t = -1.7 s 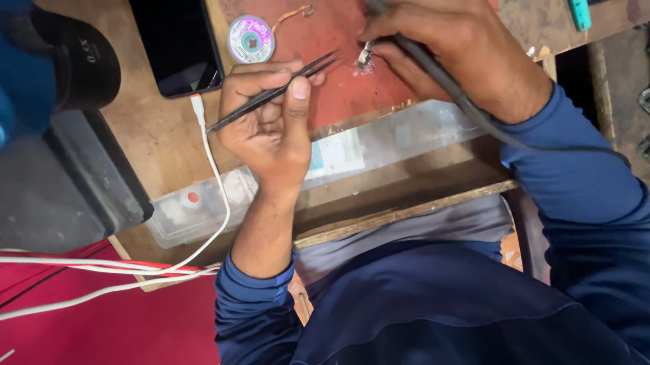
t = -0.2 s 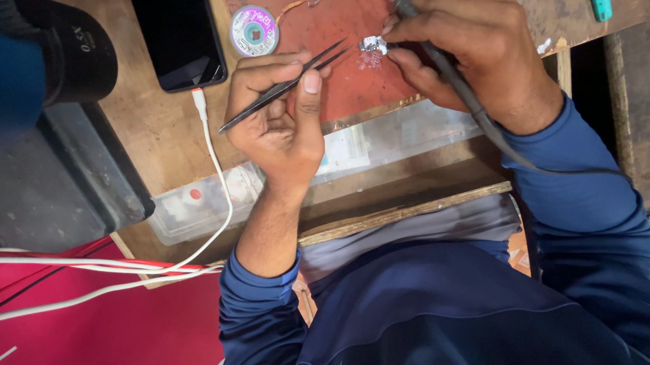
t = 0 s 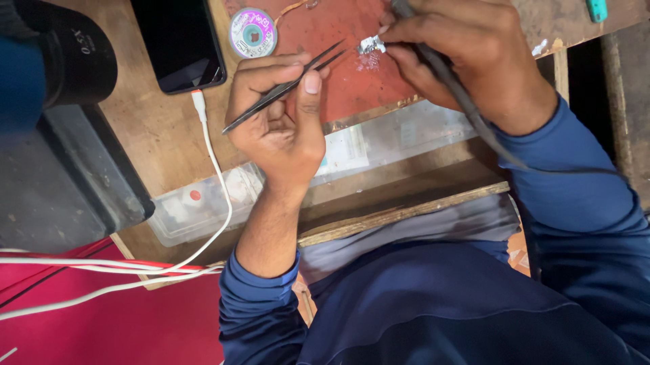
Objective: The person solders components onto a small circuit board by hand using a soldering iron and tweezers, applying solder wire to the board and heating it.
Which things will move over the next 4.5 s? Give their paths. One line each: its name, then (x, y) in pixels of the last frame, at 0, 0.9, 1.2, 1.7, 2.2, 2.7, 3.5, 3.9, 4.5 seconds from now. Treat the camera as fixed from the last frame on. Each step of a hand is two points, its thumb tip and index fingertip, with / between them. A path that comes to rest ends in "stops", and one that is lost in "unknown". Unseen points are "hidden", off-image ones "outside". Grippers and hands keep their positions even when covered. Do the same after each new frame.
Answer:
metal tweezers: (281, 89) (252, 24) stops
soldering iron: (452, 82) (490, 93) (497, 90) (493, 90) (475, 96) (497, 102) (480, 111) (485, 104) (479, 113)
round spool of copper solder wick: (253, 34) (253, 34) (263, 46) (284, 71) (304, 95) (324, 74) (319, 71) (314, 69) (320, 65)
left hand: (312, 73)/(297, 67) (248, 62)/(253, 13) (261, 32)/outside (200, 3)/outside (328, 69)/(326, 64) (345, 63)/(339, 59) (356, 51)/(341, 58) (346, 57)/(342, 57) (347, 56)/(343, 59)
right hand: (410, 42)/(407, 35) (462, 64)/(456, 48) (474, 53)/(466, 41) (472, 53)/(461, 41) (442, 60)/(434, 54) (416, 64)/(428, 55) (402, 72)/(412, 58) (412, 69)/(424, 58) (404, 72)/(418, 65)

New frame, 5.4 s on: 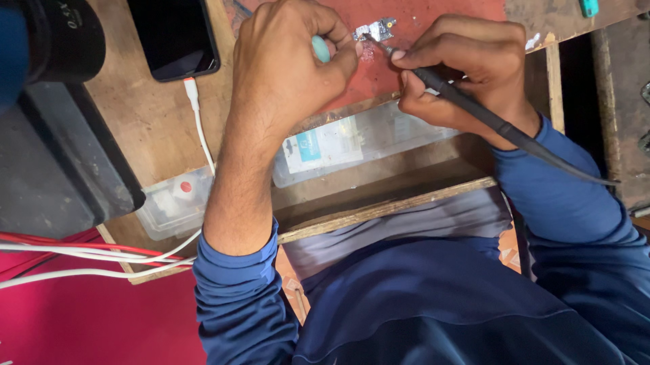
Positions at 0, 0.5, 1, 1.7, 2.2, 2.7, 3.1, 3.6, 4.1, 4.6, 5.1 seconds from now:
soldering iron: (479, 112) (484, 111) (487, 109) (494, 108) (488, 115) (492, 111) (514, 106) (495, 116) (490, 118) stops
right hand: (404, 71)/(405, 56) (409, 68)/(407, 59) (410, 69)/(406, 58) (419, 71)/(425, 58) (409, 75)/(413, 63) (415, 74)/(416, 60) (438, 72)/(441, 65) (417, 77)/(419, 63) (411, 78)/(411, 63) (415, 77)/(413, 63) (411, 73)/(413, 58)

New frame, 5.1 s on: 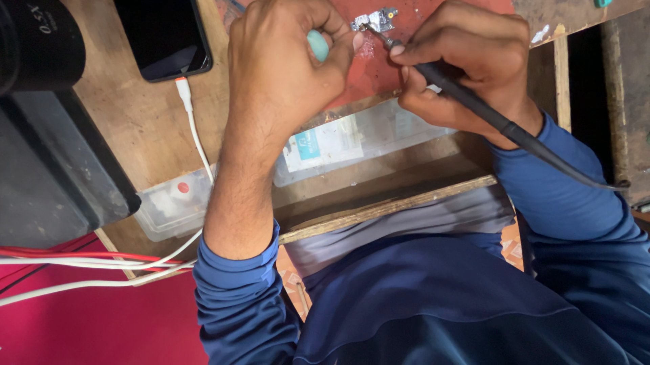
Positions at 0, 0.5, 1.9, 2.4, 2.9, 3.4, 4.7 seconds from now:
soldering iron: (484, 112) (490, 110) (499, 93) (493, 105) (514, 105) (507, 110) (483, 111)
round spool of copper solder wick: (318, 45) (314, 47) stops
left hand: (347, 38)/(338, 44) (344, 30)/(341, 27) (347, 29)/(342, 28) (346, 34)/(344, 30) (344, 50)/(344, 37) (348, 39)/(344, 31) (350, 30)/(340, 32)
right hand: (404, 67)/(405, 52) (410, 66)/(414, 51) (413, 53)/(417, 43) (415, 63)/(409, 55) (430, 65)/(436, 56) (427, 64)/(427, 53) (407, 66)/(408, 56)

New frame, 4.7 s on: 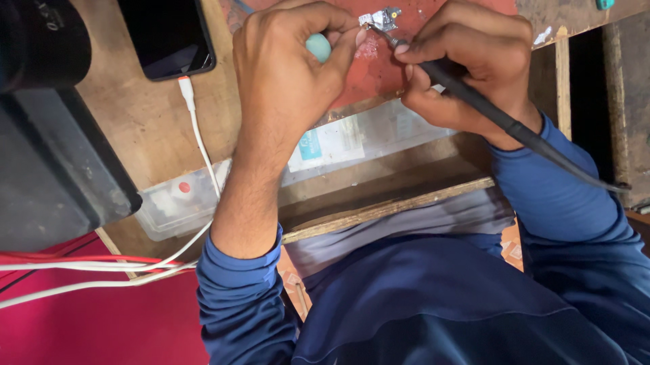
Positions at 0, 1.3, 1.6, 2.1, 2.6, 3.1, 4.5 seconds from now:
soldering iron: (490, 111) (534, 96) (535, 97) (434, 81) (524, 59) (538, 73) (533, 70)
small circuit board: (380, 19) (380, 19) (380, 19) (372, 23) (411, 49) (422, 69) (422, 70)
round spool of copper solder wick: (318, 47) (312, 54) (310, 51) (273, 3) (263, 30) stops
left hand: (356, 27)/(347, 29) (355, 46)/(351, 34) (349, 41)/(349, 31) (322, 11)/outside (391, 64)/(387, 18) (413, 85)/(403, 52) (412, 90)/(399, 55)
right hand: (413, 64)/(414, 54) (453, 46)/(460, 39) (452, 48)/(462, 38) (397, 35)/(394, 16) (439, 34)/(459, 13) (456, 54)/(494, 29) (453, 58)/(490, 25)

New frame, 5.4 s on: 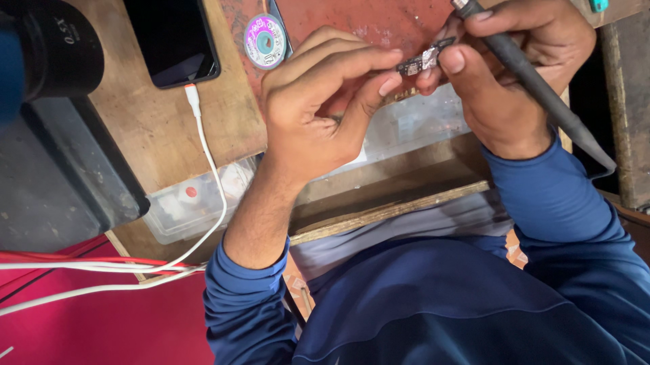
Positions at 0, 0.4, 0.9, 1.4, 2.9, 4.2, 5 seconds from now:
soldering iron: (530, 79) (532, 79) (529, 76) (489, 90) outside (512, 123) (492, 134)
small circuit board: (425, 60) (427, 63) (427, 63) (390, 51) (373, 50) (375, 56) (377, 56)
left hand: (398, 75)/(390, 52) (402, 77)/(395, 53) (400, 77)/(393, 57) (388, 57)/(381, 26) (366, 67)/(371, 46) (372, 71)/(370, 46) (371, 72)/(367, 45)
right hand: (451, 52)/(476, 34) (456, 61)/(477, 37) (458, 55)/(482, 29) (428, 56)/(443, 34) outside (441, 72)/(447, 69) (422, 82)/(431, 74)

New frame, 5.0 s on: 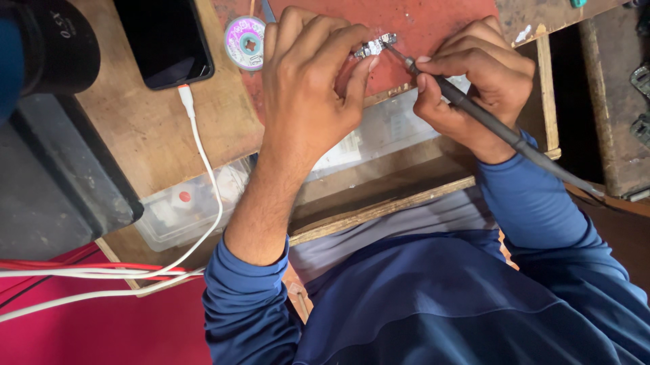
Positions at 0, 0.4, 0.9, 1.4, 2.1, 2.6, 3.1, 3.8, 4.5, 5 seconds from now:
soldering iron: (487, 120) (487, 123) (477, 127) (483, 129) (484, 127) (481, 127) (491, 123) hidden hidden hidden
right hand: (419, 71)/(428, 62) (421, 75)/(431, 67) (417, 82)/(420, 75) (421, 83)/(421, 72) (425, 82)/(423, 71) (423, 87)/(419, 71) (429, 83)/(423, 67) outside/(642, 54) outside outside

